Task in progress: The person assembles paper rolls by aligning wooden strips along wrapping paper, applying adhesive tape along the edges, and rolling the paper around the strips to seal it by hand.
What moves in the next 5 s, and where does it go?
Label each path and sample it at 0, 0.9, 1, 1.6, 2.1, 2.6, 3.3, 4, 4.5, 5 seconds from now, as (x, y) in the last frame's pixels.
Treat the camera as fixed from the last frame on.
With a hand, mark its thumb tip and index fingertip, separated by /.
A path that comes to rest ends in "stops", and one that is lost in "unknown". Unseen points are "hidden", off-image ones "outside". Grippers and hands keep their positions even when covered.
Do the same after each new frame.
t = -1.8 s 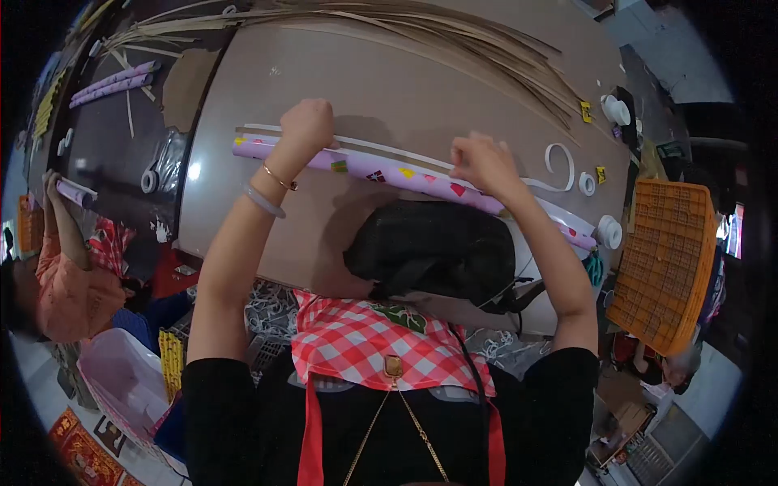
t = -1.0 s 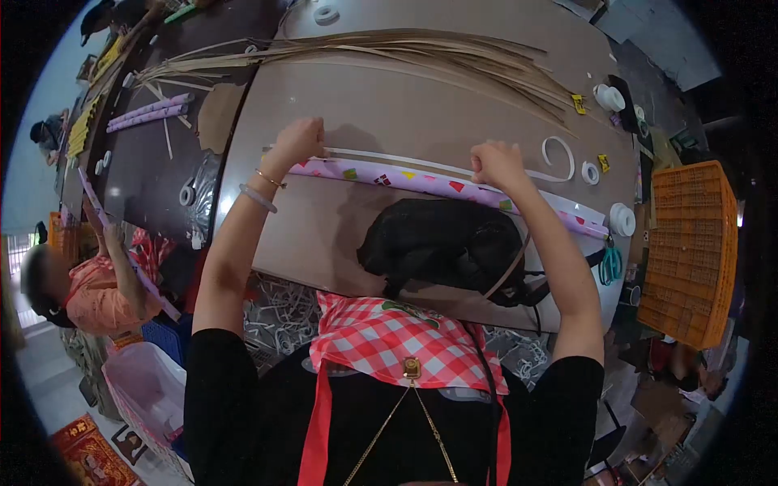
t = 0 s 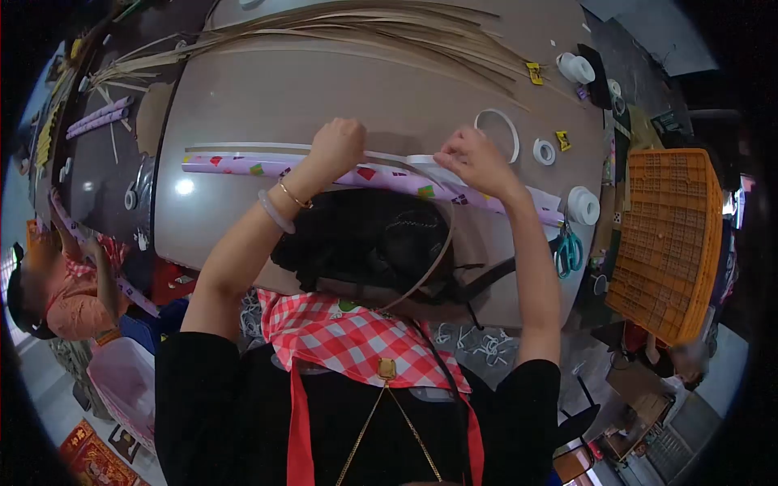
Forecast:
purple patterned wrapping paper roll: (384, 177) (383, 183) (382, 182) (390, 189) (397, 192) (398, 191) (399, 188) (408, 188) (440, 193) (434, 191)
thin wooden strip: (383, 162) (385, 166) (384, 165) (395, 172) (404, 173) (406, 174) (405, 171) (415, 171) (465, 180) (461, 177)
white tape backing strip: (512, 136) (541, 216) (577, 219) stops
left hand: (359, 155)/(353, 149) (357, 157)/(349, 151) (359, 157)/(351, 152) (364, 165)/(357, 157) (367, 166)/(362, 160) (370, 167)/(363, 159) (367, 163)/(358, 137) (384, 157)/(383, 142) (457, 174)/(457, 169) (458, 172)/(458, 159)
right hand: (443, 162)/(447, 157) (463, 204)/(480, 196) (449, 201)/(465, 193) (512, 199)/(516, 203) (513, 196)/(517, 200) (513, 196)/(518, 201) (477, 181)/(490, 174) (503, 193)/(511, 189) (488, 220)/(494, 198) (478, 213)/(479, 196)

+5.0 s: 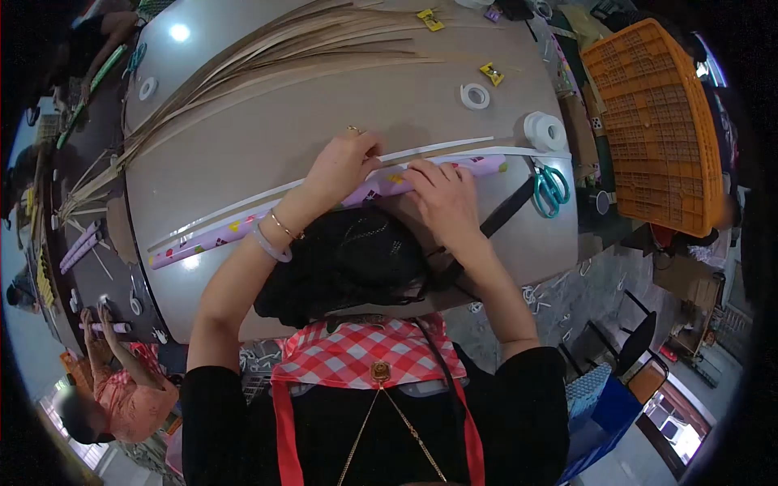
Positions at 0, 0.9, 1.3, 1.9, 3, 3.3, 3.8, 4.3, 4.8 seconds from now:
purple patterned wrapping paper roll: (362, 191) (388, 186) (389, 190) (375, 196) (381, 193) (372, 196) (365, 199) (362, 198) (348, 196)
thin wooden strip: (384, 164) (407, 162) (413, 162) (423, 160) (428, 159) (432, 157) (428, 161) (429, 159) (437, 157)
white tape backing strip: (515, 151) (500, 144) (508, 132) (515, 128) (534, 125) (539, 133) (548, 122) stops
left hand: (379, 160)/(373, 148) (392, 172)/(396, 170) (390, 173)/(402, 169) (395, 171)/(420, 158) (397, 169)/(421, 165) (395, 169)/(421, 165) (393, 169)/(421, 165) (396, 174)/(421, 163) (409, 163)/(425, 159)
right hand: (417, 191)/(409, 174) (486, 139)/(494, 138) (512, 131)/(520, 131) (522, 131)/(528, 129) (562, 112)/(567, 111) (565, 111)/(565, 106) (508, 150)/(518, 156) (508, 147)/(513, 153) (504, 147)/(509, 151)

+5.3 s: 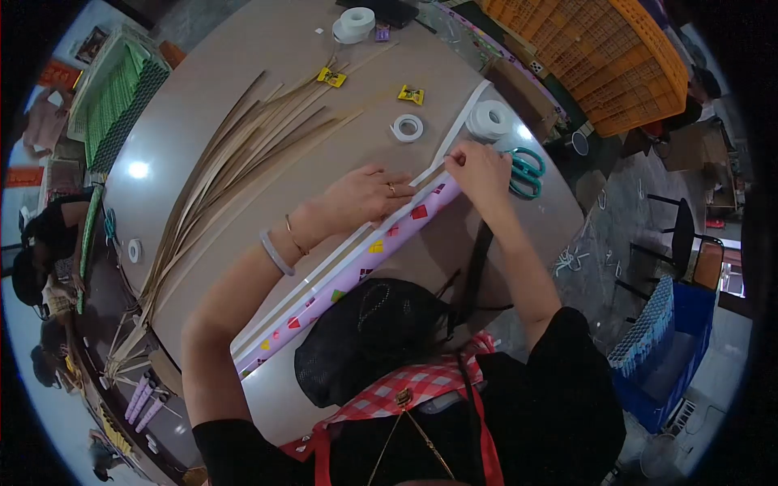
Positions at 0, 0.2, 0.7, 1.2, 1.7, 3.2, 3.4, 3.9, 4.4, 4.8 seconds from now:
purple patterned wrapping paper roll: (337, 286) (336, 286) (341, 281) (337, 285) (331, 287) (307, 312) (283, 339) (281, 320) (237, 274) (284, 293)
thin wooden strip: (332, 267) (330, 268) (331, 264) (326, 269) (322, 268) (294, 312) (271, 332) (268, 313) (213, 259) (259, 270)
white tape backing strip: (462, 118) (462, 116) (525, 90) (643, 257) hidden hidden hidden hidden hidden hidden
left hand: (382, 221)/(406, 203) (380, 223)/(409, 199) (379, 224)/(414, 203) (374, 226)/(412, 205) (377, 226)/(410, 205) (226, 328)/(222, 316) (239, 368)/(234, 354) (244, 363)/(229, 345) (194, 331)/(181, 322) (236, 349)/(224, 341)
right hand: (452, 160)/(458, 161) (449, 152)/(458, 156) (504, 106)/(506, 108) (652, 337)/(653, 338) (575, 270)/(576, 270) (453, 230)/(452, 222) (398, 245)/(395, 224) (394, 235)/(381, 214) (352, 197)/(336, 172) (373, 236)/(363, 210)

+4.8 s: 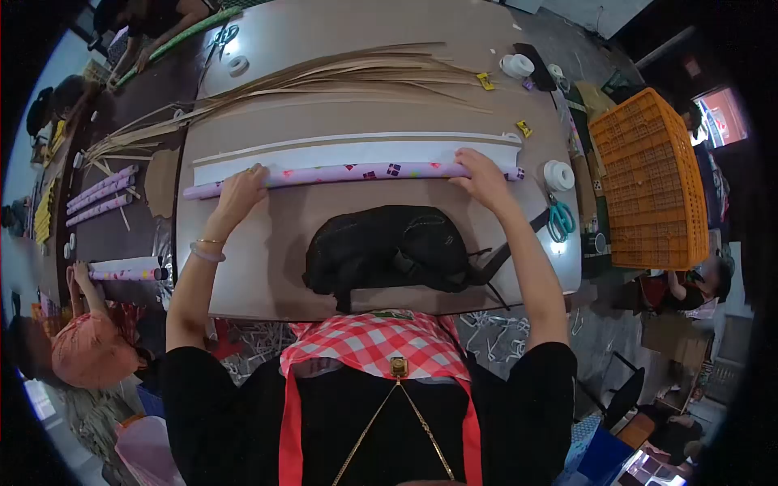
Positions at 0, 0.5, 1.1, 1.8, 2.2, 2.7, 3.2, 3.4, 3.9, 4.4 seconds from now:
purple patterned wrapping paper roll: (359, 171) (318, 183) (381, 180) (428, 177) (426, 175) (421, 165) (369, 153) (335, 154) (337, 130) (358, 125)
thin wooden strip: (359, 140) (324, 149) (373, 150) (406, 164) (401, 166) (395, 169) hidden hidden hidden hidden
left hand: (263, 190)/(263, 174) (263, 201)/(258, 183) (262, 206)/(265, 186) (254, 215)/(256, 194) (256, 215)/(252, 192) (253, 205)/(256, 185) (254, 198)/(251, 178) (263, 185)/(251, 166) (272, 124)/(260, 104) unknown
right hand: (453, 182)/(459, 161) (456, 187)/(460, 166) (472, 191)/(477, 172) (480, 196)/(491, 174) (481, 192)/(494, 171) (482, 185)/(493, 161) (483, 179)/(493, 162) (486, 167)/(490, 152) (462, 106)/(465, 83) (363, 139)/(361, 106)

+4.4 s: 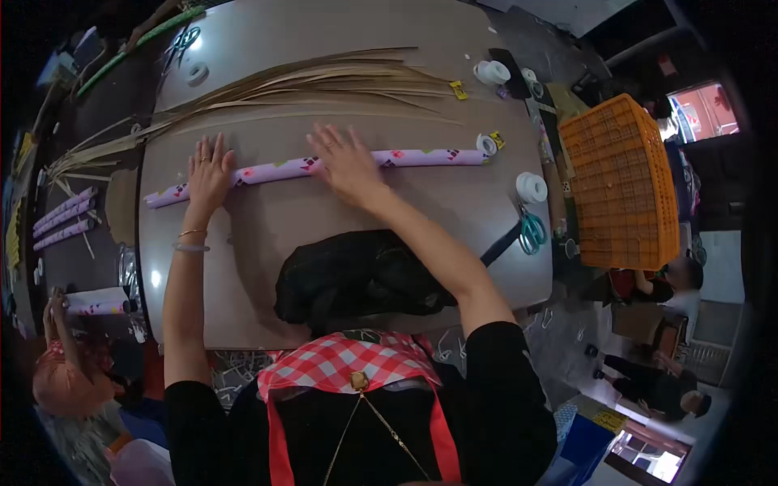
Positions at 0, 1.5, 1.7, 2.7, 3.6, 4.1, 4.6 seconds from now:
purple patterned wrapping paper roll: (310, 166) (307, 145) (305, 127) (311, 91) stops
purple patterned wrapping paper roll: hidden hidden hidden outside (254, 450) (198, 372) (327, 189)
right hand: (317, 168)/(315, 136) (425, 165)/(417, 143) (432, 148)/(420, 128) (168, 304)/(162, 316) (171, 344)/(164, 358) (211, 367)/(195, 361) (397, 199)/(386, 182)

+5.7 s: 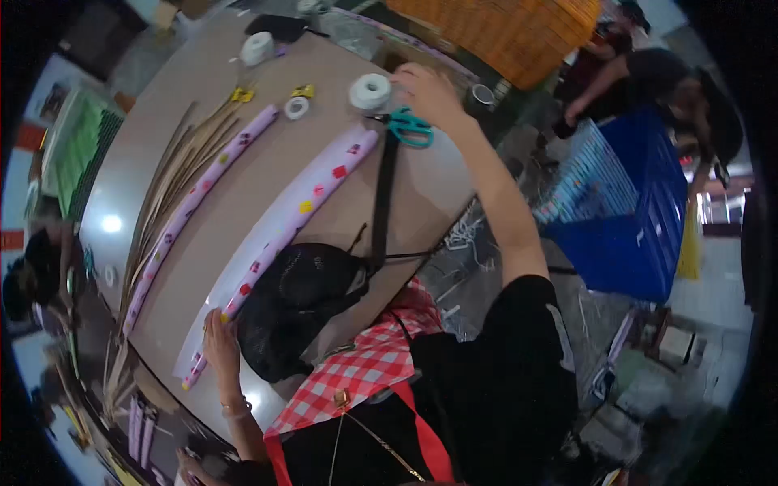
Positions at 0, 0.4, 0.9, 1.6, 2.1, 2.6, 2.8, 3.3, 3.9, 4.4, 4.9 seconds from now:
purple patterned wrapping paper roll: (267, 243) (268, 238) (261, 251) (242, 278) (223, 310) (190, 369) (196, 357) (197, 355) (203, 343) stops
small white tape roll: (297, 108) (297, 108) (297, 108) (300, 102) (197, 277) (185, 343) (192, 340) (193, 341) (195, 336) (195, 337) (195, 313)
left hand: (228, 324)/(216, 310) (230, 323)/(217, 310) (228, 325)/(217, 310) (228, 324)/(216, 310) (232, 322)/(218, 309) (183, 375)/(178, 372) (177, 372)/(175, 367) stops
right hand: (398, 96)/(387, 82) (383, 105)/(373, 91) (382, 102)/(378, 90) (304, 111)/(305, 94) (173, 294)/(180, 301) (180, 353)/(183, 357) (184, 359)/(185, 361) (184, 359)/(190, 356) (183, 362)/(188, 353) (182, 359)/(188, 351) (179, 342)/(187, 327)

